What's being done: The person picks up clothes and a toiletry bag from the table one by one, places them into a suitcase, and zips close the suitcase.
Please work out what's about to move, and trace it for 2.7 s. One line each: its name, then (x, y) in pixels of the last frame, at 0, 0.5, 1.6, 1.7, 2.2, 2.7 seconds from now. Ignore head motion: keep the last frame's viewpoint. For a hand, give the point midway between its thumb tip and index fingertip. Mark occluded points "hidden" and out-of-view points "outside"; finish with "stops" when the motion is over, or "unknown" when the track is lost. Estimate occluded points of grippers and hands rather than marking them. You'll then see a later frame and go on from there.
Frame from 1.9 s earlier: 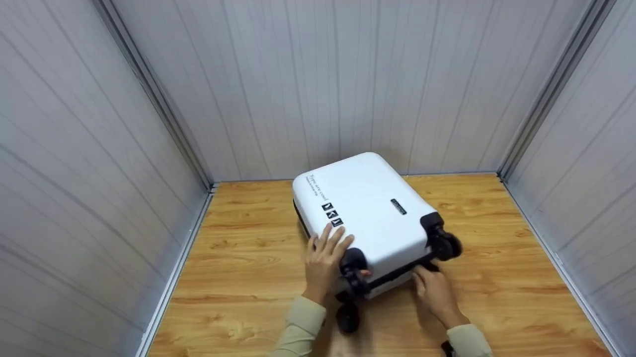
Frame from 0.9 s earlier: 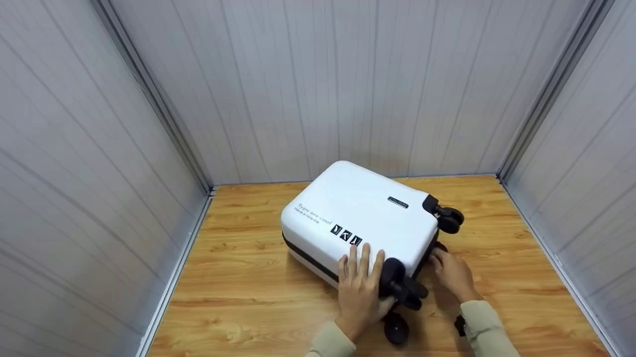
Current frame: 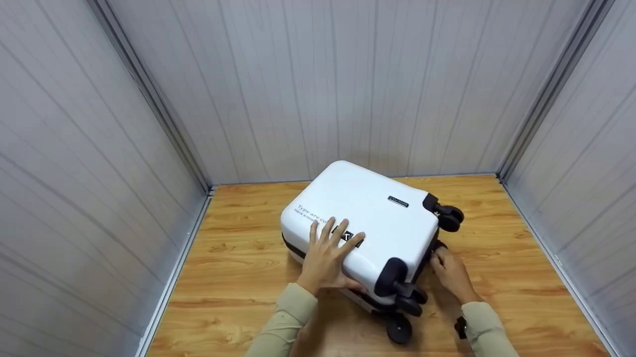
left hand: (361, 261) (368, 259) (382, 257) (383, 258) (366, 248) (354, 243)

